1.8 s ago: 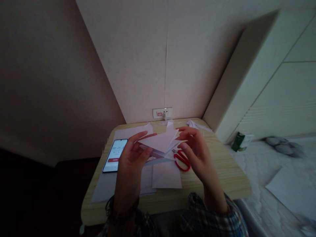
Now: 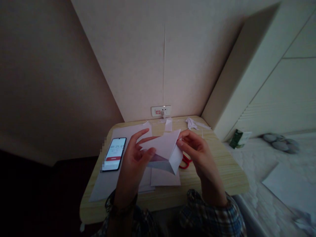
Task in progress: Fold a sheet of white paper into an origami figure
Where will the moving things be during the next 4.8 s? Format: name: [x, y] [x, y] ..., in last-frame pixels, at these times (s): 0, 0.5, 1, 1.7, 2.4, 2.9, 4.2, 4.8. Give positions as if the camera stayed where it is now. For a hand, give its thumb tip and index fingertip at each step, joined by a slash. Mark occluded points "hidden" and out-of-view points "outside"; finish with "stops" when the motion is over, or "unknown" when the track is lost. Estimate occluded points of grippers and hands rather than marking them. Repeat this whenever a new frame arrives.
folded white origami paper: [163, 150] [165, 145] [164, 148] [164, 140] [166, 139] [164, 144] [162, 149] [161, 151]
left hand: [157, 145]/[147, 131] [165, 153]/[156, 133] [169, 158]/[158, 134] [162, 152]/[146, 128] [155, 144]/[154, 135] [158, 144]/[163, 147] [165, 151]/[162, 136] [162, 159]/[160, 133]
right hand: [176, 141]/[179, 142] [177, 138]/[182, 128] [174, 143]/[171, 131] [176, 137]/[180, 141] [168, 142]/[173, 146] [169, 144]/[171, 142] [167, 148]/[166, 144] [169, 145]/[166, 147]

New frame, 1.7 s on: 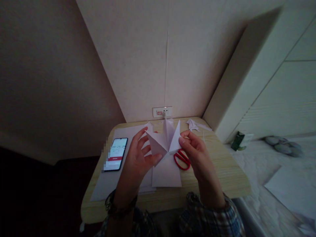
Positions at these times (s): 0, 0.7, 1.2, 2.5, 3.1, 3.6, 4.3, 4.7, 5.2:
folded white origami paper: [165, 142] [167, 140] [166, 145] [163, 150] [163, 152] [165, 152] [169, 151] [167, 155] [164, 152]
left hand: [163, 153]/[148, 129] [157, 144]/[156, 136] [160, 145]/[164, 148] [166, 152]/[164, 137] [163, 160]/[162, 134] [173, 167]/[162, 132] [168, 162]/[164, 137] [169, 170]/[169, 147] [167, 160]/[166, 144]
right hand: [178, 138]/[181, 142] [170, 143]/[174, 147] [170, 145]/[173, 143] [168, 149]/[167, 145] [171, 146]/[167, 148] [177, 141]/[175, 144] [181, 138]/[179, 141] [183, 139]/[179, 143] [172, 155]/[167, 142]

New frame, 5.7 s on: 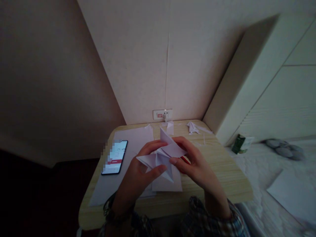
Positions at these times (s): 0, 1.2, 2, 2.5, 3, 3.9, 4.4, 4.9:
folded white origami paper: [164, 154] [166, 153] [164, 162] [164, 163] [163, 165] [162, 156] stops
left hand: [168, 164]/[167, 145] [171, 162]/[163, 137] [163, 161]/[162, 141] [152, 158]/[161, 159] [154, 157]/[162, 158] [164, 157]/[157, 140] [164, 157]/[157, 140] [160, 157]/[157, 140]
right hand: [166, 158]/[167, 144] [171, 150]/[170, 150] [173, 158]/[165, 162] [166, 175]/[161, 162] [161, 175]/[160, 163] [161, 169]/[163, 157] [162, 175]/[163, 159] [167, 167]/[164, 159]

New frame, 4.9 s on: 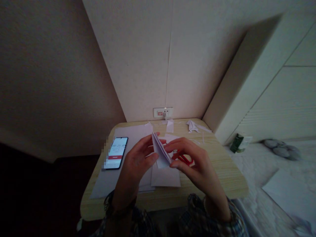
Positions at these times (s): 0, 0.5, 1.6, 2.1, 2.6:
folded white origami paper: [162, 151] [162, 158] [164, 155] [162, 152] [164, 158]
left hand: [160, 152]/[157, 136] [158, 155]/[162, 156] [160, 154]/[162, 150] [158, 151]/[160, 148] [173, 169]/[168, 150]
right hand: [166, 162]/[164, 154] [170, 155]/[164, 158] [172, 151]/[170, 145] [171, 151]/[170, 150] [174, 152]/[171, 150]

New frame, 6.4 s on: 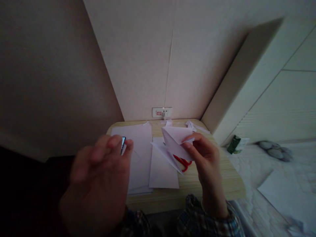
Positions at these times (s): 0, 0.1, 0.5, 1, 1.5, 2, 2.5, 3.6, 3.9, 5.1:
folded white origami paper: [175, 146] [172, 149] [167, 158] [164, 158] [165, 153] [170, 160] [175, 161] [174, 162] [174, 161] [176, 166]
right hand: [182, 142]/[185, 145] [180, 145]/[182, 147] [173, 153]/[172, 157] [173, 150]/[172, 154] [178, 153]/[172, 152] [183, 150]/[186, 155] [185, 149]/[190, 156] [181, 150]/[185, 154] [181, 148]/[186, 148] [177, 154]/[182, 154]

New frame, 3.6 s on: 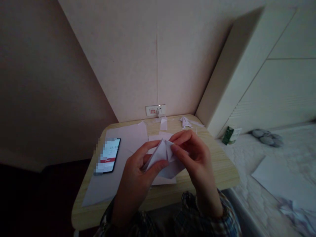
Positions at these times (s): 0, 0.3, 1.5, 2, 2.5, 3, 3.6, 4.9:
folded white origami paper: [165, 159] [165, 157] [167, 162] [167, 163] [167, 163] [166, 162] [163, 164] [163, 173]
left hand: [167, 160]/[165, 146] [171, 157]/[165, 144] [174, 157]/[169, 143] [175, 162]/[173, 147] [171, 157]/[168, 147] [168, 157]/[167, 162] [168, 155]/[163, 163] [155, 172]/[154, 169]
right hand: [170, 146]/[174, 150] [170, 144]/[175, 143] [167, 150]/[171, 150] [169, 148]/[176, 157] [171, 149]/[176, 155] [169, 148]/[174, 157] [163, 149]/[169, 157] [161, 155]/[168, 160]

